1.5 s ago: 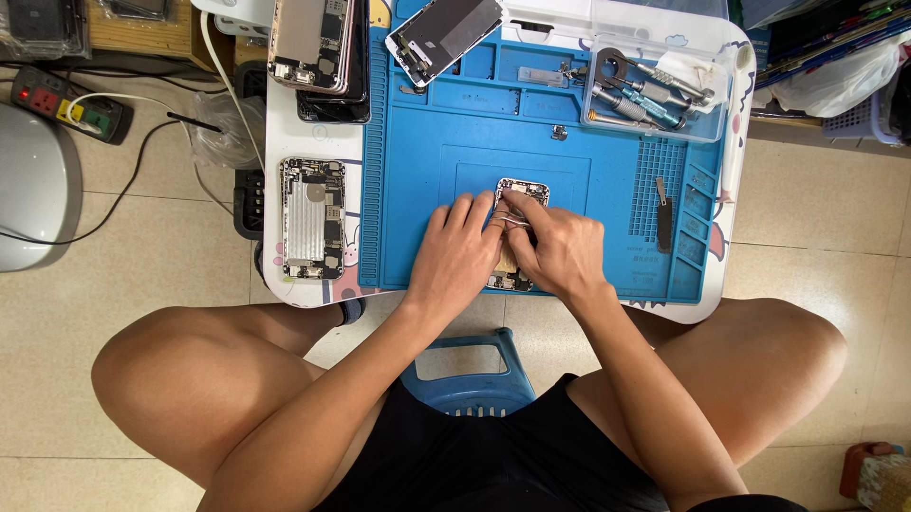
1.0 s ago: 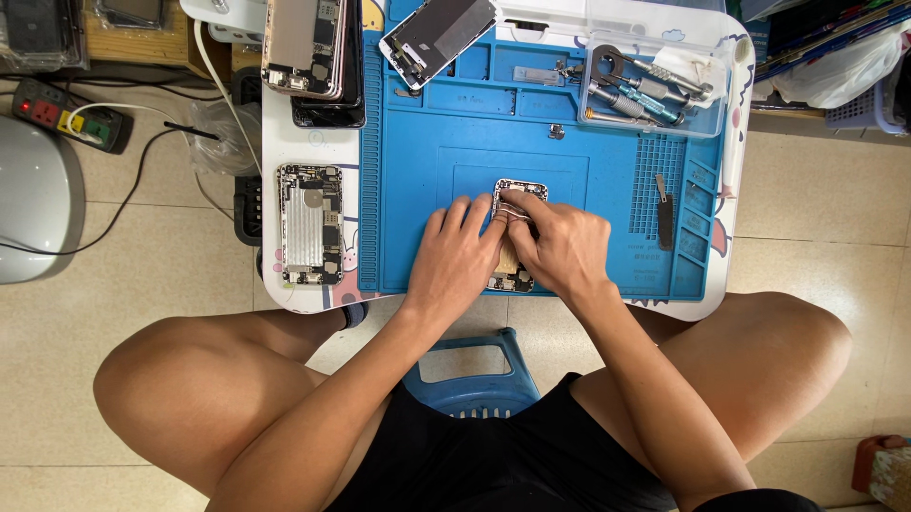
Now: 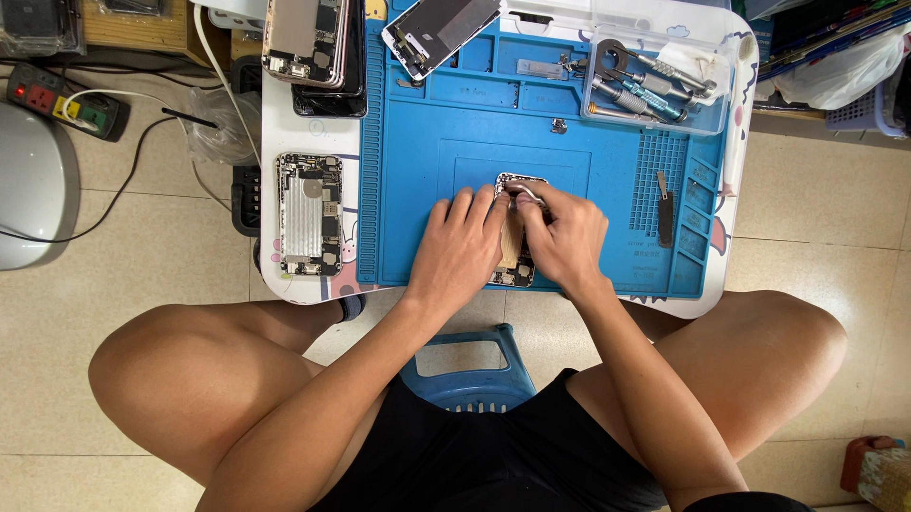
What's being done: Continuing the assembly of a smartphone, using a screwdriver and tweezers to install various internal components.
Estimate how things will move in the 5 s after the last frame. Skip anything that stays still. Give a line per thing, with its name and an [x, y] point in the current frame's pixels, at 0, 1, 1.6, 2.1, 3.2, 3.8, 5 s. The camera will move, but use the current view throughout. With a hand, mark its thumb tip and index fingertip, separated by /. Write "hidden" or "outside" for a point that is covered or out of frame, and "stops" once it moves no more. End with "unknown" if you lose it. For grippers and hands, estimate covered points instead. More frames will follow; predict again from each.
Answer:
curved metal tweezers: [530, 195] [548, 165] [538, 168] [539, 166] [533, 168] [584, 149] [580, 132]
right hand: [527, 196]/[511, 186] [512, 185]/[521, 173] [515, 189]/[520, 179] [513, 186]/[519, 180] [513, 187]/[519, 177] [576, 144]/[574, 125] [566, 135]/[565, 117]

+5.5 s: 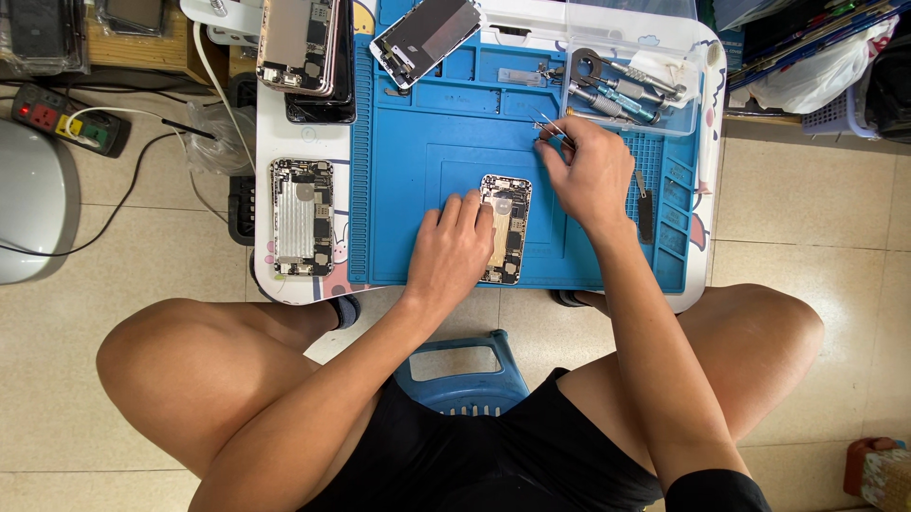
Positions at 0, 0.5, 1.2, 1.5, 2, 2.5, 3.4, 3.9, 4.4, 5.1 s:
curved metal tweezers: [558, 132] [582, 180] [555, 180] [544, 177] [543, 174] [551, 171] [543, 167] [537, 168] [538, 171] [546, 134]
small black camera module: [542, 137] [562, 180] [533, 181] [524, 182] [519, 183] [523, 183] [520, 184] [519, 183] hidden hidden
left hand: [489, 228]/[483, 209] [502, 222]/[502, 199] [510, 221]/[509, 204] [510, 221]/[508, 195] [510, 221]/[511, 195] [507, 224]/[519, 198] [509, 224]/[518, 198] [508, 226]/[520, 197] [508, 222]/[521, 197] [501, 227]/[518, 188]
right hand: [545, 146]/[543, 135] [558, 182]/[557, 170] [539, 184]/[529, 179] [534, 186]/[527, 181] [528, 182]/[527, 179] [532, 173]/[531, 175] [526, 179]/[526, 177] [527, 179]/[527, 181] [523, 178]/[526, 175] [540, 133]/[538, 125]

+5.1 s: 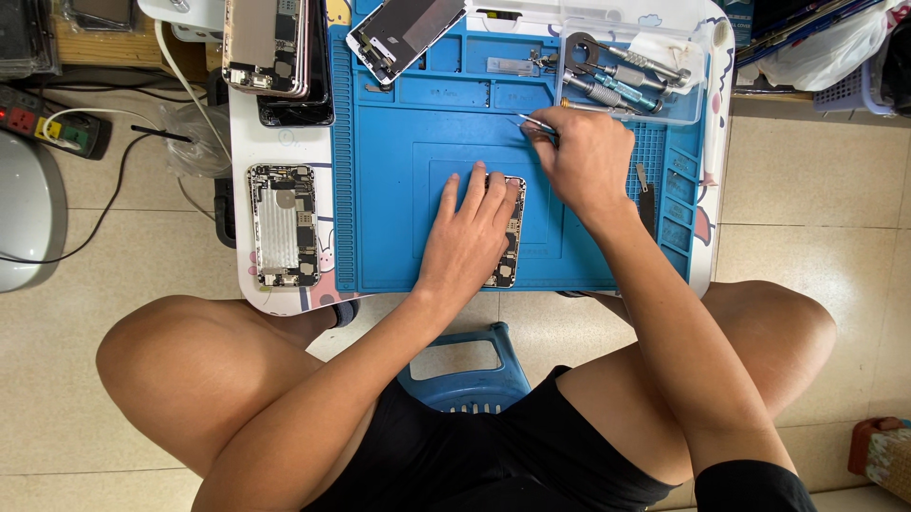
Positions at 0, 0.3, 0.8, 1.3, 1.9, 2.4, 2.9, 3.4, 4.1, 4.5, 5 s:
curved metal tweezers: [542, 127] [528, 128] [548, 166] [568, 175] [561, 173] [559, 174] [549, 168] [539, 173] [547, 162] stops
small silver metal bracket: [531, 120] [531, 121] [540, 173] [542, 173] [540, 184] [538, 186] [520, 183] stops
right hand: [535, 126]/[533, 118] [536, 130]/[540, 121] [549, 175]/[552, 179] [561, 182]/[556, 172] [550, 182]/[547, 171] [550, 186]/[543, 178] [529, 186]/[524, 176] [521, 187]/[519, 172] [523, 176]/[523, 175] [522, 177]/[524, 175] [529, 171]/[525, 173]

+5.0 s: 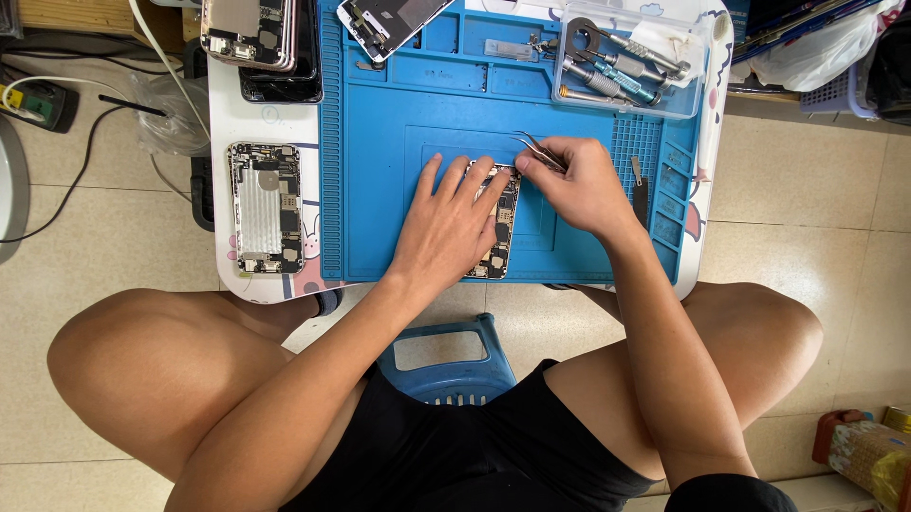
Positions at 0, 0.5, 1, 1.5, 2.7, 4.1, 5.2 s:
curved metal tweezers: [544, 155] [582, 160] [598, 148] [596, 129] [579, 155] [602, 171] [602, 171]
left hand: [490, 219]/[506, 175] [491, 218]/[507, 176] [492, 218]/[506, 178] [491, 217]/[503, 178] [495, 167]/[499, 143] [517, 182]/[518, 185] [527, 181]/[529, 179]
right hand: [524, 160]/[519, 163] [564, 147]/[562, 144] [577, 136]/[581, 103] [564, 116]/[566, 106] [537, 155]/[532, 153] [588, 171]/[578, 154] [651, 88]/[650, 82]

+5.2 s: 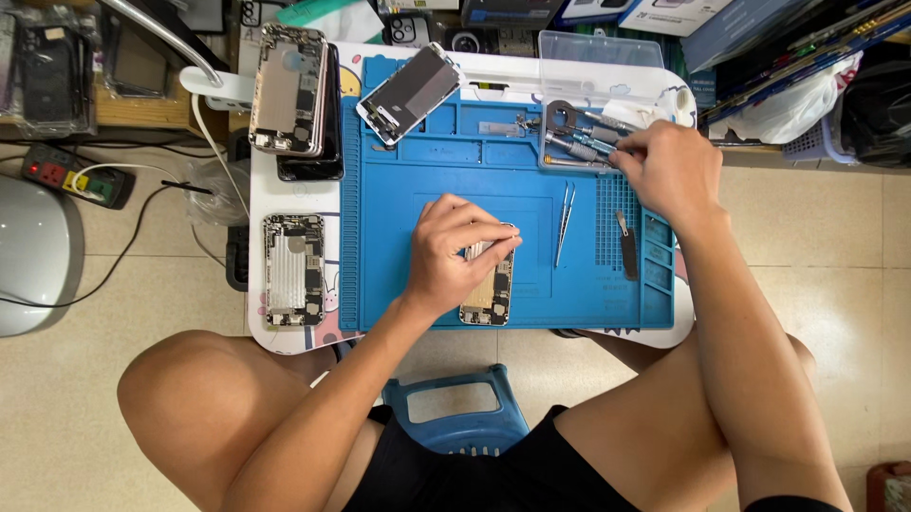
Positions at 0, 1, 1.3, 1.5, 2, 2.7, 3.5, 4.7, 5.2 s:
teal precision screwdriver: [609, 148] [575, 205] [605, 221] [582, 235] [575, 234] [573, 233] [573, 233] [545, 216] [542, 216]
left hand: [515, 238]/[516, 236] [518, 243]/[519, 243] [516, 243]/[518, 243] [519, 245]/[519, 246] [516, 245]/[518, 244] [516, 245]/[516, 243] [516, 244]/[517, 241] [503, 260]/[501, 237] [502, 261]/[501, 237]
right hand: [623, 154]/[623, 149] [565, 208]/[560, 200] [604, 221]/[592, 217] [570, 235]/[569, 232] [564, 235]/[562, 231] [560, 233]/[561, 230] [559, 232]/[561, 229] [533, 213]/[536, 214] [529, 212]/[533, 213]

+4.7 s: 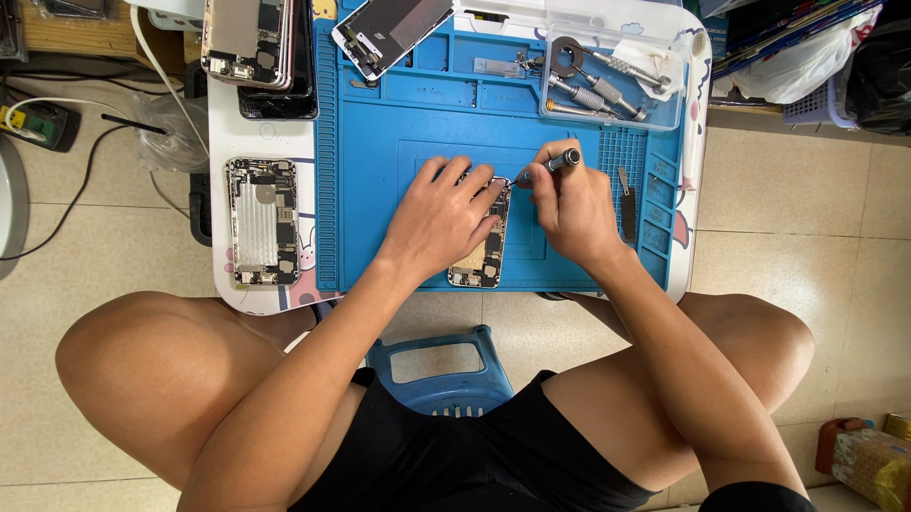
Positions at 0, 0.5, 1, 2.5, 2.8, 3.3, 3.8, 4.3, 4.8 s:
teal precision screwdriver: [547, 168] [543, 168] [542, 168] [523, 176] stops
right hand: [534, 164]/[537, 166] [530, 163]/[533, 164] [528, 164]/[532, 164] [521, 152]/[519, 150] [525, 153]/[518, 150] [526, 151]/[525, 153] [525, 150]/[531, 152] [525, 154]/[527, 145] [528, 159]/[523, 149]

